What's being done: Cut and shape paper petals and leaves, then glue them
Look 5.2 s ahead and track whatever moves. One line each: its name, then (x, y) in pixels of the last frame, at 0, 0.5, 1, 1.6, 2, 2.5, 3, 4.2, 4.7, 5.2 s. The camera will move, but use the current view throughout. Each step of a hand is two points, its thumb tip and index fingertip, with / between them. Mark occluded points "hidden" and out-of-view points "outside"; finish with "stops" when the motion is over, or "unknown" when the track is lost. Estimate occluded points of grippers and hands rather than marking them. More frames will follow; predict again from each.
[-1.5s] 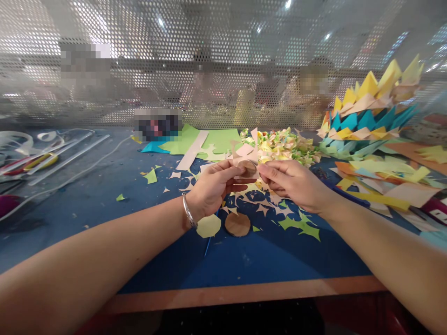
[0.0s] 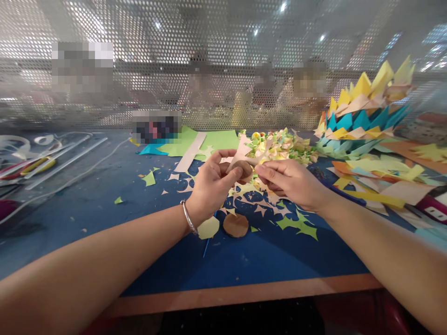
peach paper piece: (242, 154) (243, 155) (242, 156) (240, 159) (240, 164) (246, 165) (242, 157) (244, 163) stops
left hand: (247, 168)/(238, 156) (248, 171)/(237, 147) (248, 173)/(240, 151) (245, 172)/(236, 150) (248, 176)/(238, 153) (254, 176)/(246, 179) (241, 166)/(236, 168) (250, 174)/(250, 176) (250, 175)/(249, 179) (247, 178)/(247, 181)
right hand: (256, 168)/(273, 186) (256, 167)/(272, 187) (256, 169)/(271, 188) (256, 168)/(275, 187) (250, 174)/(258, 181) (251, 176)/(251, 173) (253, 174)/(259, 184) (257, 169)/(271, 187) (258, 171)/(272, 188) (256, 172)/(275, 188)

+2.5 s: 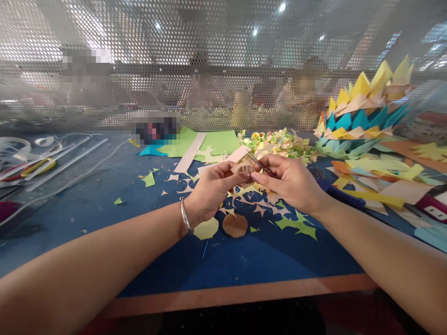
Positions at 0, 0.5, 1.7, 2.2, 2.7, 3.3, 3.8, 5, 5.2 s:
small brown cardboard disc: (245, 170) (236, 166) (244, 171) (243, 172) (242, 174) (243, 182) (245, 181) (244, 173) (243, 174)
peach paper piece: (245, 166) (241, 158) (243, 163) (242, 163) (242, 164) (247, 173) (245, 174) (246, 166) (246, 166)
small thread snips: (260, 165) (251, 167) (259, 167) (257, 167) (257, 167) (254, 164) (259, 167) (256, 169) (255, 170)
left hand: (253, 176)/(245, 179) (240, 167)/(235, 168) (249, 174)/(248, 177) (248, 176)/(248, 179) (246, 178)/(246, 182) (249, 188)/(243, 183) (257, 181)/(248, 182) (251, 174)/(244, 176) (251, 173)/(244, 176)
right hand: (250, 176)/(250, 173) (251, 174)/(258, 184) (255, 170)/(269, 187) (256, 171)/(271, 188) (254, 172)/(274, 188) (252, 172)/(268, 181) (251, 180)/(257, 180) (254, 171)/(269, 186) (255, 173)/(275, 187)

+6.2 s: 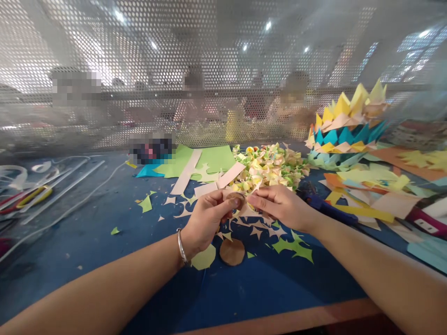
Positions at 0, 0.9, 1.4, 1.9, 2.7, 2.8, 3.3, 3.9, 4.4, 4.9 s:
left hand: (243, 200)/(236, 210) (242, 202)/(239, 210) (245, 201)/(240, 210) (245, 201)/(239, 212) (245, 200)/(235, 214) (244, 201)/(238, 214) (243, 203)/(238, 214) (240, 206)/(237, 216) (241, 209)/(240, 217) (241, 212)/(238, 221)
right hand: (245, 201)/(267, 212) (244, 203)/(263, 213) (244, 201)/(255, 214) (245, 199)/(259, 214) (245, 199)/(266, 211) (246, 199)/(266, 211) (246, 200)/(265, 212) (246, 201)/(265, 213) (247, 203)/(263, 215) (246, 204)/(267, 215)

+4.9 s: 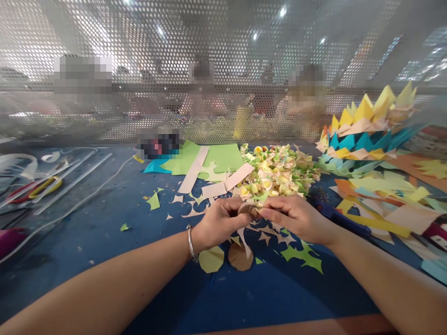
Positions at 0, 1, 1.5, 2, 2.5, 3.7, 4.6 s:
small brown cardboard disc: (248, 212) (250, 210) (251, 213) (251, 218) (250, 218) (249, 224) (250, 228)
peach paper piece: (246, 206) (249, 203) (249, 206) (250, 211) (251, 213) (250, 220) (250, 225)
small thread snips: (259, 208) (262, 206) (262, 208) (262, 213) (262, 214) (261, 220) (260, 223)
left hand: (253, 219)/(249, 227) (259, 218)/(254, 223) (258, 221)/(252, 230) (257, 230)/(261, 230) (255, 232)/(263, 232) (250, 236)/(254, 242) (248, 242)/(247, 248)
right hand: (259, 211)/(279, 223) (262, 209)/(278, 221) (261, 212)/(277, 223) (262, 217)/(285, 225) (262, 220)/(283, 227) (261, 226)/(286, 230) (260, 230)/(276, 237)

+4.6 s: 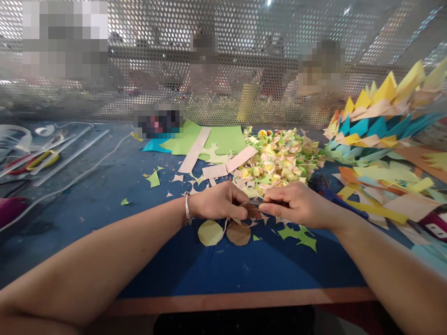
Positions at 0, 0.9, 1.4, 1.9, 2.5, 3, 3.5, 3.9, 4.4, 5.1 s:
small brown cardboard disc: (249, 207) (249, 208) (249, 199) (247, 186) (247, 187) (250, 183) (250, 182) (249, 183) (245, 183) (241, 185)
peach paper piece: (250, 204) (250, 204) (250, 195) (248, 183) (249, 183) (255, 183) (255, 182) (256, 184) (256, 185) (255, 187)
small thread snips: (260, 203) (258, 204) (259, 196) (264, 191) (264, 204) (276, 220) stops
left hand: (247, 220)/(245, 225) (246, 221)/(256, 224) (249, 208)/(254, 213) (253, 191)/(259, 195) (253, 189)/(245, 194) (257, 188)/(251, 194) (254, 184)/(246, 193) (253, 183)/(250, 187) (251, 184)/(247, 188) (253, 188)/(249, 192)
right hand: (260, 209)/(274, 217) (259, 211)/(276, 218) (258, 203)/(277, 208) (256, 197)/(277, 201) (256, 206)/(269, 205) (258, 191)/(260, 190) (260, 188)/(260, 189) (261, 187)/(264, 192) stops

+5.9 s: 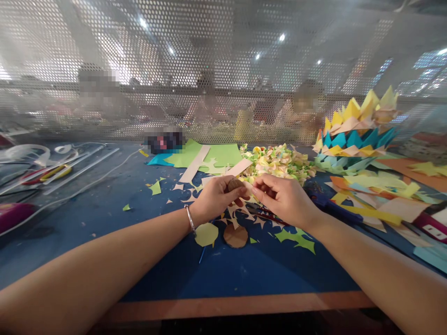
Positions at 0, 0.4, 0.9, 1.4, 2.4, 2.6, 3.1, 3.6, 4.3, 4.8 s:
small brown cardboard disc: (235, 185) (236, 186) (236, 185) (236, 183) (230, 208) (231, 208) (231, 208) (231, 208) hidden hidden
peach paper piece: (248, 187) (249, 187) (249, 188) (250, 188) (250, 193) (250, 197) (250, 209) stops
pale yellow paper circle: (206, 234) (206, 234) (206, 234) (206, 234) (206, 234) (208, 234) (215, 225) (236, 191) (247, 190) (248, 191)
left hand: (248, 190)/(245, 195) (249, 190)/(247, 195) (249, 190)/(247, 194) (247, 191)/(244, 189) (226, 219)/(221, 217) (210, 235)/(218, 222) (219, 228)/(227, 221) (237, 189)/(232, 187) (252, 193)/(254, 194) (250, 192)/(248, 197)
right hand: (252, 190)/(258, 197) (252, 190)/(258, 197) (254, 190)/(259, 197) (256, 189)/(260, 194) (257, 191)/(263, 197) (255, 197)/(261, 201) (255, 207)/(264, 212) (253, 197)/(252, 192) (255, 193)/(258, 196) (253, 195)/(258, 197)

